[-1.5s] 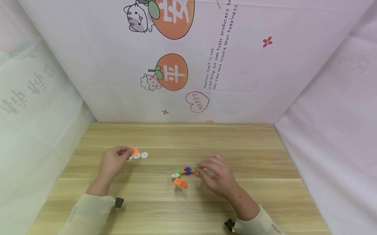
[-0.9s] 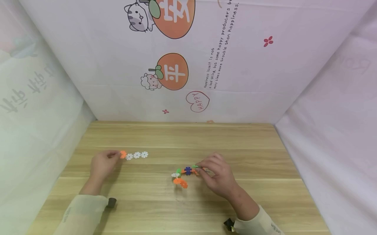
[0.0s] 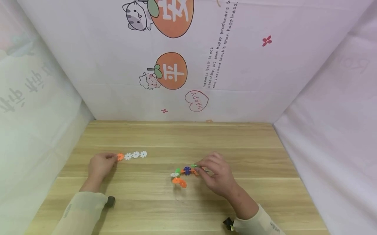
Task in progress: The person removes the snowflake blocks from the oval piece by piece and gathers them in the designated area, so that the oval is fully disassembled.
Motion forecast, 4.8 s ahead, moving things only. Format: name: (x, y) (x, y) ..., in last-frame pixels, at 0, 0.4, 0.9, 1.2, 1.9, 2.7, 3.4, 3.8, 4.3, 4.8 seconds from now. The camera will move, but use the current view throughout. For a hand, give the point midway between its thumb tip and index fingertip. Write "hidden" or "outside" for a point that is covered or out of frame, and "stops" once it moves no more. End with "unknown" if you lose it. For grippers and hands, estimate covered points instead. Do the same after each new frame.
green snowflake block: (194, 166) (194, 166) (194, 166) (195, 166) (193, 165) (193, 166) (189, 166) (188, 166) stops
left hand: (120, 157) (120, 156) (119, 157) (119, 156) (136, 150) (158, 155) (178, 162) (188, 168) stops
right hand: (198, 168) (198, 168) (198, 168) (199, 168) (198, 166) (196, 167) (195, 168) (194, 168) (194, 171) (191, 172)

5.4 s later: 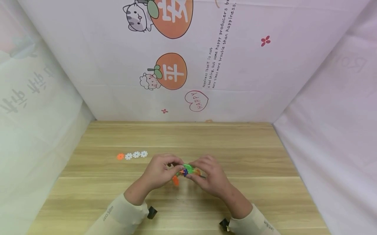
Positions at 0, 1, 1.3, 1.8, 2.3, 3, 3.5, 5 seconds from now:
green snowflake block: (184, 166) (172, 154) (166, 154) (160, 157) (154, 160) (146, 161) (144, 161) hidden
green snowflake block: (188, 168) (196, 168) (197, 168) (196, 168) stops
left hand: (188, 168) (172, 156) (167, 156) (161, 159) (155, 162) (146, 161) (145, 160) (157, 161)

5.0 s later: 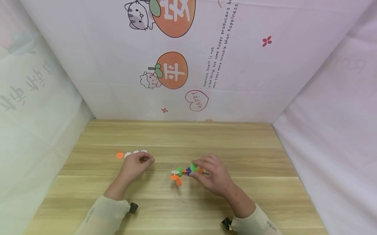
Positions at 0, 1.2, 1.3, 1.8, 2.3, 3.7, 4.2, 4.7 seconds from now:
green snowflake block: (194, 168) (189, 171) (189, 171) (185, 168) (184, 168) (158, 155) (149, 154) (141, 158)
yellow snowflake block: (199, 168) (193, 171) (193, 171) (191, 170) (190, 169) (193, 167) stops
left hand: (157, 160) (190, 171) (190, 171) (187, 168) (186, 168) (160, 156) (150, 154) (141, 156)

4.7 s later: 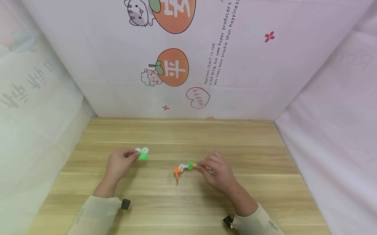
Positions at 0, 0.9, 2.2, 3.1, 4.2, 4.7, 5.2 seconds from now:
left hand: (142, 154) (138, 158) (138, 156) (168, 157) (192, 168) stops

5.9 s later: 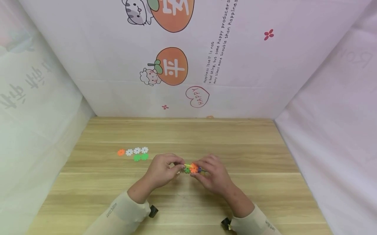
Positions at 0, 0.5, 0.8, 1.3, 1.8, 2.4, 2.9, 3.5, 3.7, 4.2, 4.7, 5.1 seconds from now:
yellow snowflake block: (187, 165) (186, 164) (186, 164) (171, 153) (162, 155) (147, 154) (137, 159) (130, 160) stops
left hand: (189, 167) (187, 166) (185, 165) (171, 155) (162, 156) (147, 156) (136, 159) (129, 159) (129, 159) (129, 160) (129, 158) (140, 158)
right hand: (195, 170) (195, 169) (195, 169) (202, 167) stops

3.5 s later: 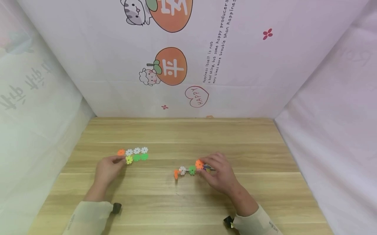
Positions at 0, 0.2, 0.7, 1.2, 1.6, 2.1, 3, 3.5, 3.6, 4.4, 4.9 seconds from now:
orange snowflake block: (199, 164) (199, 164) (198, 164) (198, 165) (197, 164) (196, 164) (193, 163) (190, 166) (190, 166) (187, 164) (179, 160)
left hand: (129, 159) (128, 159) (128, 160) (129, 158) (139, 158) (163, 161) (187, 165) (192, 169) (192, 170) (188, 168) (182, 163)
right hand: (202, 167) (201, 166) (200, 166) (200, 166) (199, 166) (198, 165) (195, 165) (192, 168) (191, 168) (196, 167) (201, 166)

